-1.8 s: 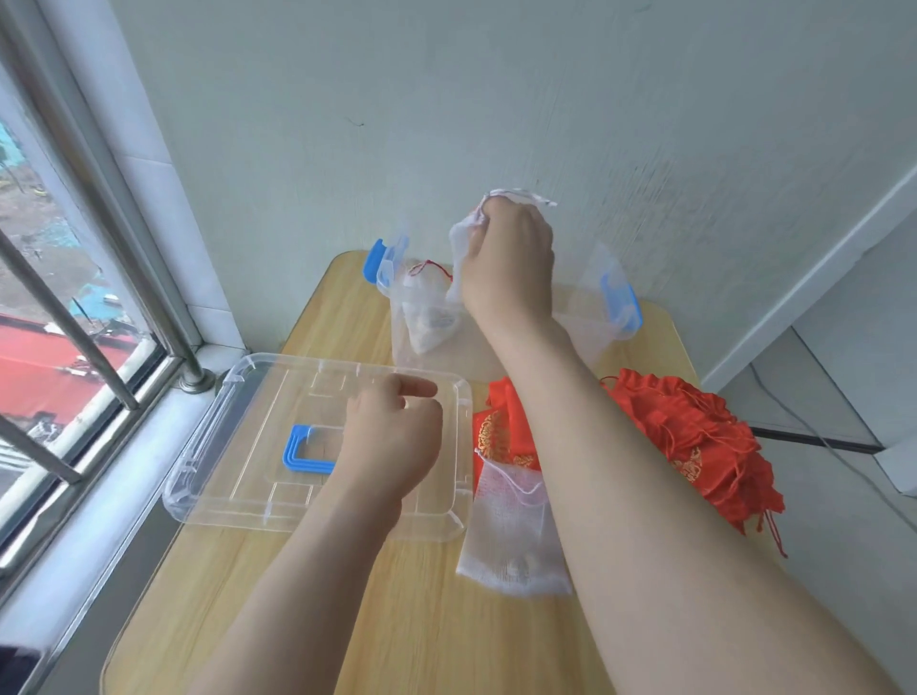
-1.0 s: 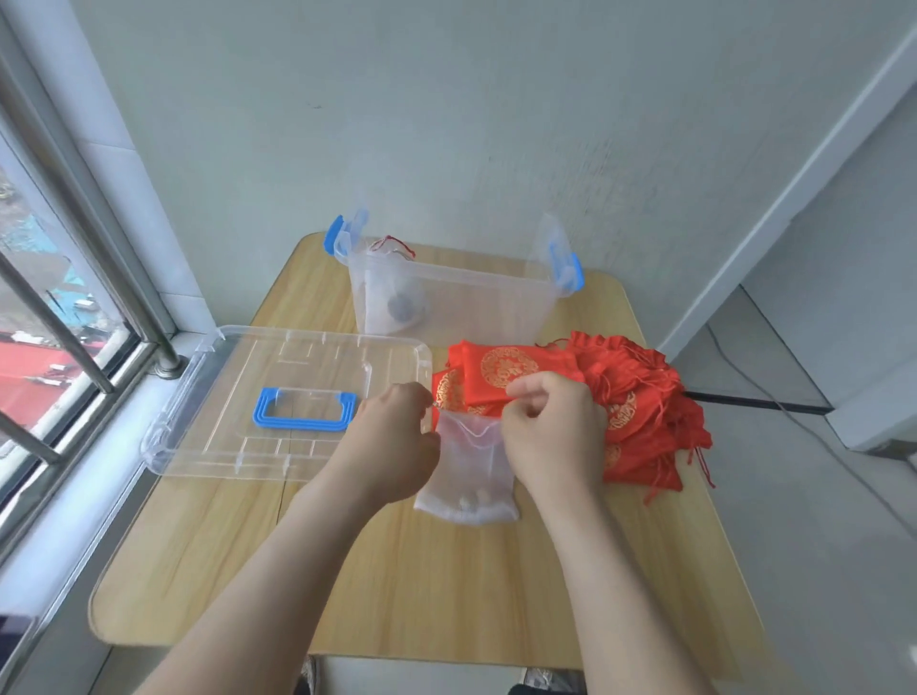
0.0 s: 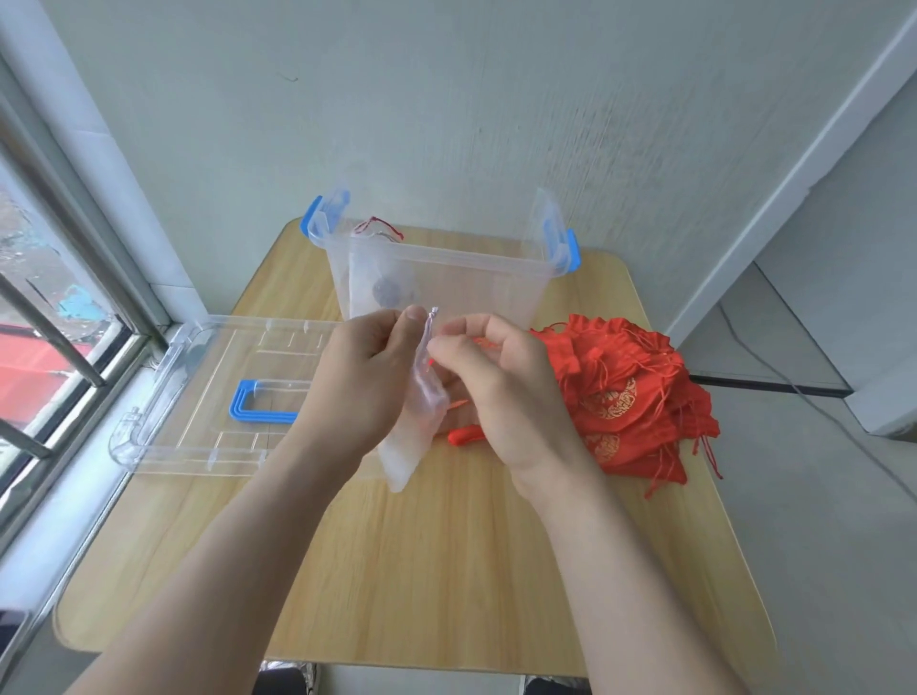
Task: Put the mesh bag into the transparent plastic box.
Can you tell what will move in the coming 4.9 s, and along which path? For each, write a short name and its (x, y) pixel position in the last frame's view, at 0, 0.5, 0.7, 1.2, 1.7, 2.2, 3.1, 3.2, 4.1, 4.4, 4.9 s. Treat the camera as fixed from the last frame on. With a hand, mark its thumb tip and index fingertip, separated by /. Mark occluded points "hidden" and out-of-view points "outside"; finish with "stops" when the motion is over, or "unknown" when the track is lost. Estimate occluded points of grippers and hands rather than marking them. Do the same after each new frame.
white mesh drawstring bag: (411, 423) (415, 421) (410, 422) (443, 378) (412, 446) (420, 410) (417, 410) (419, 388) (402, 412) (405, 395) (400, 378)
left hand: (420, 300)/(401, 367) (427, 311)/(412, 371) (435, 308)/(437, 381) (436, 364)/(455, 399) (438, 343)/(454, 373) (429, 313)/(459, 335) (432, 335)/(438, 377) (434, 338)/(433, 379) (436, 327)/(438, 336) (434, 319)/(414, 322) (435, 333)/(443, 346)
right hand: (436, 344)/(436, 344) (464, 312)/(452, 332) (487, 305)/(469, 317) (515, 280)/(498, 287) (511, 283)/(493, 287) (474, 329)/(470, 342) (460, 348)/(445, 354) (457, 353)/(448, 360) (435, 345)/(449, 366) (447, 334)/(452, 351) (455, 328)/(452, 339)

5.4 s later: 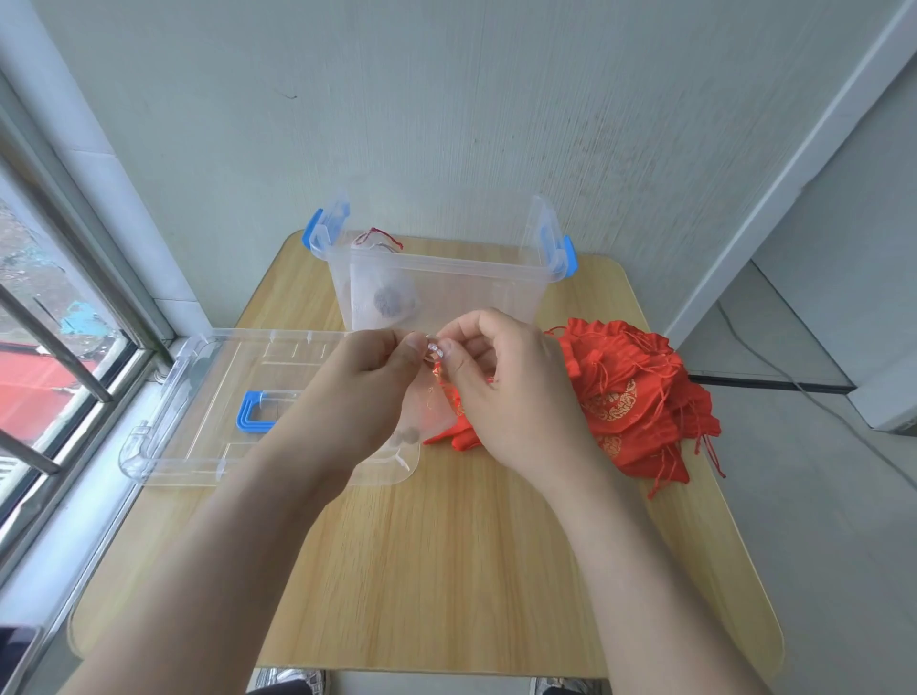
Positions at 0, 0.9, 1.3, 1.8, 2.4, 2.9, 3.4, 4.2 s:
white mesh drawstring bag: (420, 410) (439, 410) (434, 392) (435, 394) (435, 396) (427, 409) (425, 414) (433, 405)
left hand: (419, 333)/(446, 366) (448, 346)/(450, 345) (443, 332)/(455, 327) (438, 327)/(452, 336) (443, 344)/(441, 330) (437, 336)/(446, 313) (440, 341)/(445, 341) (437, 332)/(445, 347)
right hand: (445, 343)/(445, 346) (453, 334)/(459, 343) (457, 334)/(457, 330) (454, 335)/(466, 306) (468, 330)/(462, 318) (460, 343)/(452, 334) (458, 341)/(461, 310) (454, 340)/(475, 312)

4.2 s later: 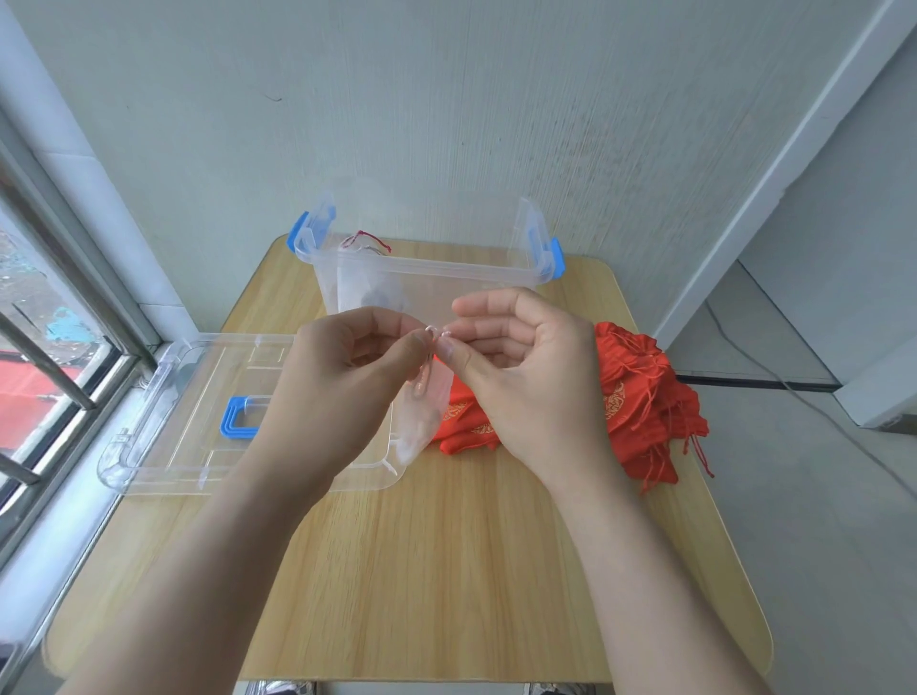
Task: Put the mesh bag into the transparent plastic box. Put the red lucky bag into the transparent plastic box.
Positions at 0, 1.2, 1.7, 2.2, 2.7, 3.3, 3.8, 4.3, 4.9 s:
white mesh drawstring bag: (418, 408) (438, 406) (435, 422) (433, 419) (390, 411) (468, 465) (435, 456) (420, 272) (402, 298)
left hand: (422, 334)/(430, 350) (432, 341)/(440, 335) (428, 340)/(449, 337) (419, 329)/(431, 352) (415, 311)/(424, 336) (406, 306)/(417, 327) (384, 296)/(393, 313) (303, 298)/(344, 304) (371, 369)/(383, 365)
right hand: (439, 343)/(459, 314) (450, 345)/(453, 340) (450, 347)/(452, 349) (440, 340)/(445, 345) (423, 354)/(421, 333) (435, 340)/(430, 369) (398, 348)/(386, 364) (444, 223)/(442, 213) (354, 211)/(370, 207)

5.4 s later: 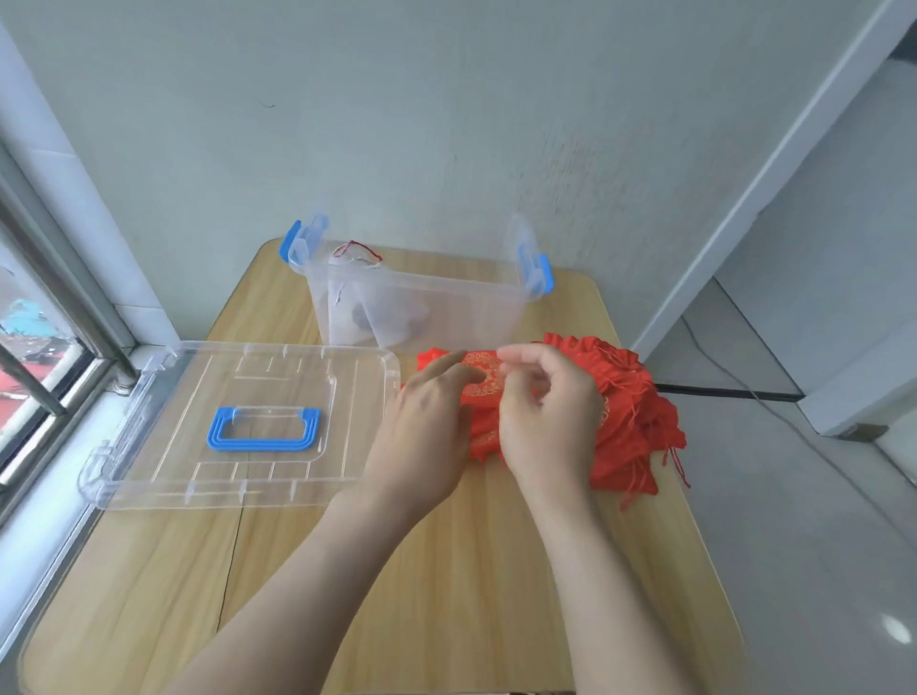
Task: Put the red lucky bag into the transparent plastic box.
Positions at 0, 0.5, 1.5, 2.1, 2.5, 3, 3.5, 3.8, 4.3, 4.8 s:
red lucky bag with gold emblem: (484, 375) (499, 375) (421, 446) (427, 392) (426, 395) (411, 411) (406, 447) (411, 466) (421, 394) (435, 391)
left hand: (454, 414)/(482, 383) (457, 361)/(475, 384) (362, 390)/(408, 435) (344, 314)/(375, 339) (328, 321)/(359, 337) (276, 313)/(312, 331) (330, 263)/(368, 290) (369, 283)/(427, 302) (394, 316)/(394, 289) (416, 371)/(437, 347)
right hand: (522, 368)/(495, 352) (560, 372)/(552, 349) (464, 426)/(473, 400) (503, 351)/(497, 339) (516, 354)/(496, 340) (520, 353)/(503, 347) (384, 396)/(385, 401) (358, 377)/(375, 423) (432, 335)/(419, 357) (445, 338)/(436, 347)

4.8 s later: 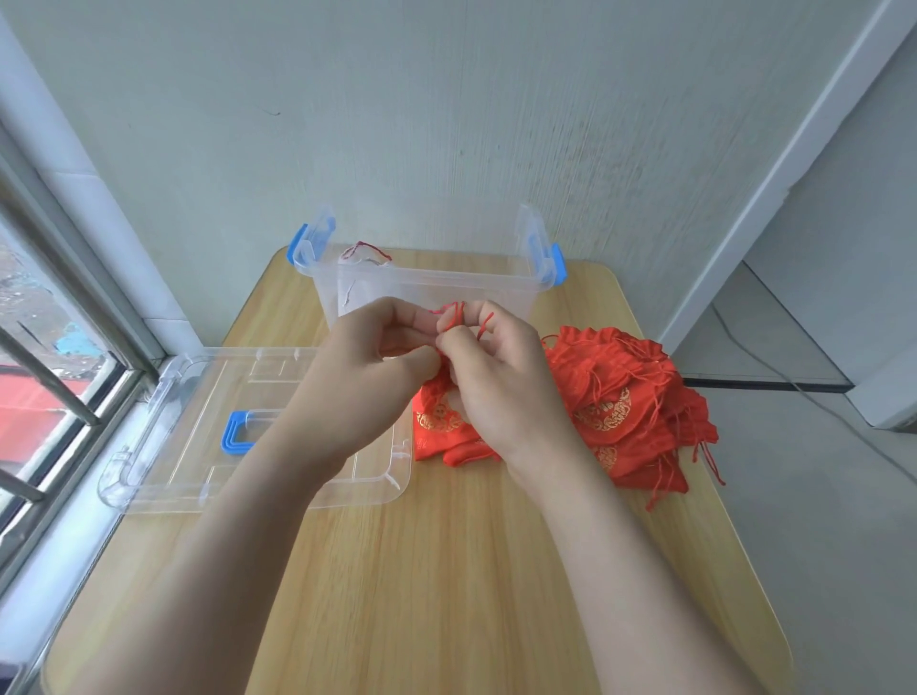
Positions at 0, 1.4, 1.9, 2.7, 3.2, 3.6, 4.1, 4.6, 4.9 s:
red lucky bag with gold emblem: (440, 387) (444, 395) (428, 346) (454, 384) (449, 381) (441, 387) (425, 372) (467, 390) (471, 386)
left hand: (421, 366)/(442, 341) (419, 334)/(432, 334) (396, 344)/(415, 346) (469, 413)/(469, 431) (444, 369)/(453, 397) (434, 366)/(441, 390) (431, 381)/(424, 355) (428, 360)/(440, 362) (451, 378)/(454, 356)
right hand: (448, 331)/(439, 341) (465, 322)/(464, 360) (459, 354)/(449, 365) (492, 362)/(452, 348) (484, 369)/(459, 303) (431, 384)/(439, 363) (446, 374)/(434, 374) (455, 363)/(443, 370) (458, 355)/(458, 361)

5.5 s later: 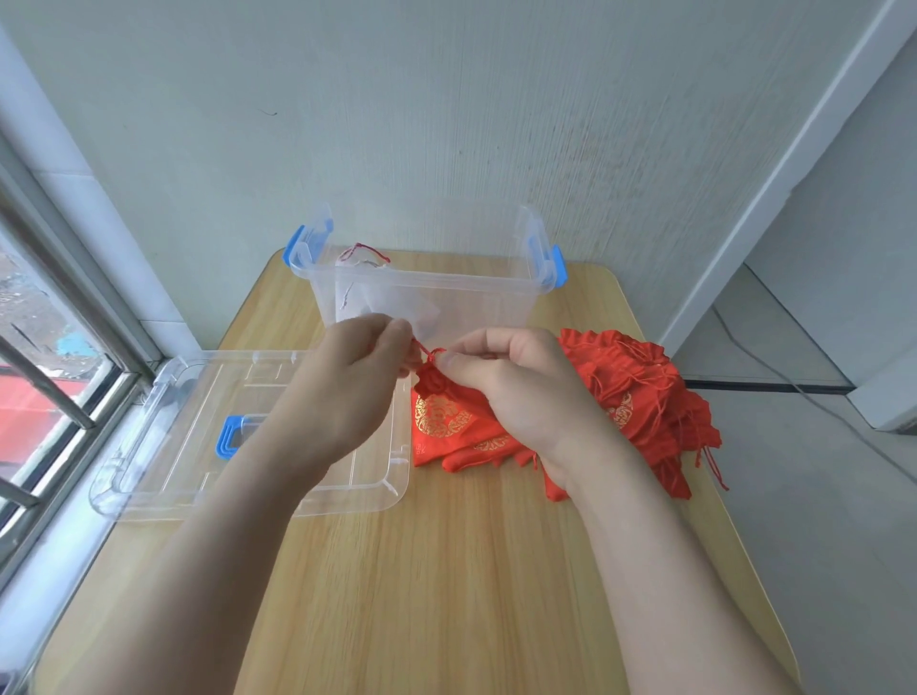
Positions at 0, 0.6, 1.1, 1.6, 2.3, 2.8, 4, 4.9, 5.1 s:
red lucky bag with gold emblem: (456, 388) (439, 398) (444, 389) (459, 375) (423, 382) (453, 384) (448, 420) (442, 414) (448, 404)
left hand: (396, 324)/(416, 365) (416, 339)/(409, 366) (389, 338)/(390, 363) (382, 352)/(382, 367) (431, 393)/(390, 445) (425, 387)/(410, 408) (435, 372)/(434, 399) (438, 367)/(447, 394) (424, 377)/(426, 405)
right hand: (445, 357)/(441, 367) (457, 376)/(449, 390) (470, 360)/(454, 384) (441, 403)/(439, 450) (456, 414)/(447, 448) (439, 396)/(439, 392) (426, 395)/(429, 386) (446, 361)/(445, 363) (481, 366)/(471, 356)

